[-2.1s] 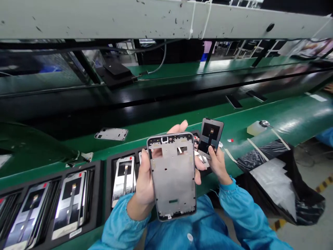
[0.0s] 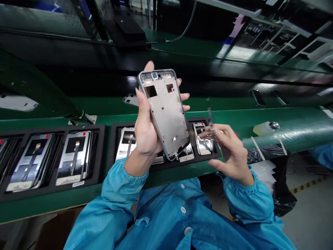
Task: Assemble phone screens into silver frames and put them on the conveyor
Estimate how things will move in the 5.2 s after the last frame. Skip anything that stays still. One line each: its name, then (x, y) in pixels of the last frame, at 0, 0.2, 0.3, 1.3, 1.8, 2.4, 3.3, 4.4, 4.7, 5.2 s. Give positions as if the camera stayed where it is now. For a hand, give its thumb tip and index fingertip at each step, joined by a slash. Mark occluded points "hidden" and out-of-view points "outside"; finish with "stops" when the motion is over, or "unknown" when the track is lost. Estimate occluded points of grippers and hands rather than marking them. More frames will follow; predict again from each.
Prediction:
silver phone frame: (165, 114) (163, 112) (162, 112) hidden hidden hidden (221, 148) (194, 107) (203, 108) (229, 90)
phone screen with flex cable: (213, 131) (199, 127) (197, 129) hidden hidden hidden (221, 150) (194, 104) (203, 107) (229, 89)
left hand: (136, 80)/(149, 60) (137, 82)/(143, 56) (137, 83)/(144, 56) (187, 132)/(178, 94) (193, 143)/(189, 99) (177, 110)/(202, 120) (210, 114)/(205, 123) (89, 79)/(132, 79) (116, 77)/(140, 77) (175, 63)/(184, 67)
right hand: (205, 163)/(209, 129) (199, 163)/(203, 129) (198, 164)/(201, 131) (190, 159)/(196, 116) (181, 157)/(191, 118) (222, 116)/(184, 115) (215, 115)/(200, 134) (156, 154)/(162, 153) (178, 137)/(173, 145) (215, 108)/(204, 124)

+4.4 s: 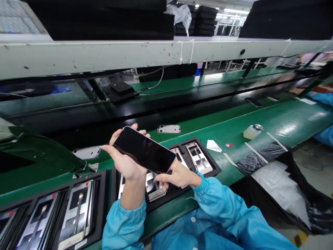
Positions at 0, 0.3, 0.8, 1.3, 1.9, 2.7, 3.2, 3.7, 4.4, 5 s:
silver phone frame: (144, 151) (175, 139) (211, 106) (202, 106) (200, 114) (224, 112) stops
phone screen with flex cable: (144, 150) (175, 139) (211, 105) (202, 106) (200, 113) (224, 112) stops
silver phone frame: (169, 128) (169, 128) (169, 128) (174, 130) (149, 132) (165, 152) (178, 160) (188, 157) (174, 161) (180, 174)
phone screen with flex cable: (199, 158) (199, 158) (199, 158) (199, 158) (199, 158) (198, 151) (197, 144) (198, 135) (189, 129) (206, 137)
small film with red pull tab: (195, 144) (195, 144) (195, 144) (195, 144) (195, 144) (196, 132) (197, 118) (205, 122) (229, 142) (232, 146)
left hand: (93, 143)/(122, 132) (112, 134)/(130, 126) (155, 108)/(164, 106) (175, 129)/(171, 121) (143, 109)/(143, 106) (144, 130)/(169, 121) (161, 137)/(183, 134) (191, 155)/(194, 136) (177, 142)/(181, 130) (173, 139)/(189, 134)
right hand: (150, 186)/(159, 184) (166, 165)/(168, 174) (195, 130)/(195, 145) (202, 115)/(206, 123) (198, 125)/(200, 124) (195, 157)/(203, 156) (202, 139)/(202, 150) (212, 133)/(203, 124) (225, 134)/(229, 141) (228, 144)/(230, 147)

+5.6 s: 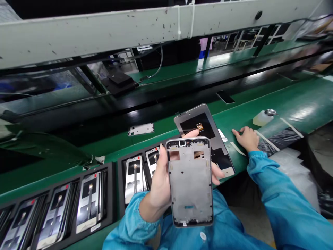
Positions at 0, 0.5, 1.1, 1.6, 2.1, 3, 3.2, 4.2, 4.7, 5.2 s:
silver phone frame: (190, 182) (188, 187) (176, 166) (160, 150) (160, 142) (173, 149) (173, 148) (192, 163) (192, 161) (164, 146)
phone screen with flex cable: (204, 139) (210, 143) (207, 139) (213, 132) (205, 143) (178, 137) (175, 142) (193, 164) (193, 161) (164, 145)
left hand: (160, 138)/(199, 128) (161, 140)/(207, 132) (147, 127)/(181, 116) (127, 125)/(157, 114) (125, 124)/(143, 107) (171, 145)/(164, 121) (172, 149)/(166, 124) (168, 141)/(195, 136) (189, 142)/(202, 138) (135, 116)/(154, 117)
right hand: (234, 130)/(240, 132) (234, 134)/(216, 136) (217, 155)/(201, 149) (228, 143)/(205, 139) (215, 176)/(206, 143) (186, 175)/(180, 135) (185, 176)/(180, 138) (204, 134)/(187, 153) (196, 135)/(180, 146) (186, 158)/(189, 173)

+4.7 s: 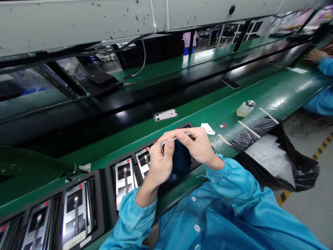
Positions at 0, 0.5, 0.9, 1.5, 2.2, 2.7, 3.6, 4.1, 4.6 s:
silver phone frame: (178, 160) (150, 148) (149, 144) (156, 137) (164, 128) (162, 108) (186, 103) stops
phone screen with flex cable: (178, 160) (150, 147) (149, 144) (156, 137) (164, 127) (162, 108) (186, 103) stops
silver phone frame: (165, 115) (165, 115) (165, 115) (165, 115) (165, 115) (165, 115) (184, 87) (162, 93) (178, 145)
left hand: (173, 141)/(187, 136) (116, 119)/(138, 119) (106, 125)/(130, 121) (111, 130)/(131, 123) (128, 117)/(143, 115) (151, 98)/(148, 100) (181, 102)/(179, 97) (112, 92)/(135, 94) (146, 124)/(166, 123)
right hand: (179, 134)/(167, 146) (174, 157)/(180, 172) (163, 164)/(177, 173) (164, 165)/(170, 172) (188, 145)/(192, 139) (185, 152)/(188, 139) (184, 150)/(189, 141) (186, 145)/(191, 137) (185, 136)/(188, 140)

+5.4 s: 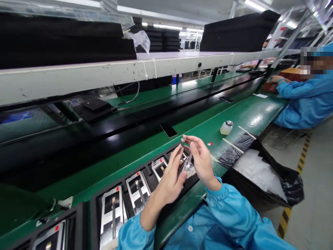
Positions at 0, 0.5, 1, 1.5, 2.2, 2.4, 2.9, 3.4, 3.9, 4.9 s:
silver phone frame: (186, 165) (176, 166) (166, 167) (162, 171) (166, 191) (160, 191) (145, 185) (131, 174) (131, 173) (164, 161)
phone screen with flex cable: (183, 149) (173, 144) (164, 139) (162, 139) (166, 153) (191, 151) (196, 153) (197, 152) (196, 152) (188, 160)
small film with red pull tab: (185, 138) (203, 139) (209, 142) (210, 141) hidden hidden hidden hidden hidden hidden
right hand: (191, 141)/(186, 138) (199, 137)/(203, 143) (208, 140)/(210, 140) (212, 139)/(216, 142) (183, 170)/(189, 184) (192, 159)/(188, 159) (206, 152)/(194, 153) (205, 153)/(196, 153) (203, 155)/(195, 153) (198, 181)/(189, 160)

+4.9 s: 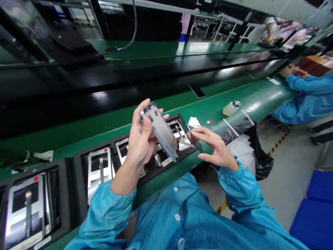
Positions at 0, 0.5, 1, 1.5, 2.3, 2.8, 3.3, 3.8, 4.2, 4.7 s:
silver phone frame: (161, 131) (157, 131) (157, 131) (160, 131) (172, 135) (166, 137) (161, 144) (147, 155) (150, 156) (143, 167)
phone screen with flex cable: (191, 135) (187, 138) (189, 138) (190, 131) (176, 129) (168, 134) (161, 145) (147, 156) (150, 157) (143, 167)
left hand: (147, 113)/(149, 101) (141, 115)/(144, 100) (137, 120)/(143, 102) (149, 127)/(148, 105) (169, 134)/(162, 111) (166, 138)/(161, 111) (152, 138)/(159, 115) (104, 150)/(133, 116) unknown
right hand: (195, 158)/(188, 135) (194, 163)/(188, 140) (197, 164)/(188, 139) (198, 161)/(185, 135) (182, 161)/(175, 129) (169, 161)/(167, 130) (154, 172)/(171, 137) (175, 179)/(171, 180) (171, 182)/(173, 182) (172, 194)/(179, 187)

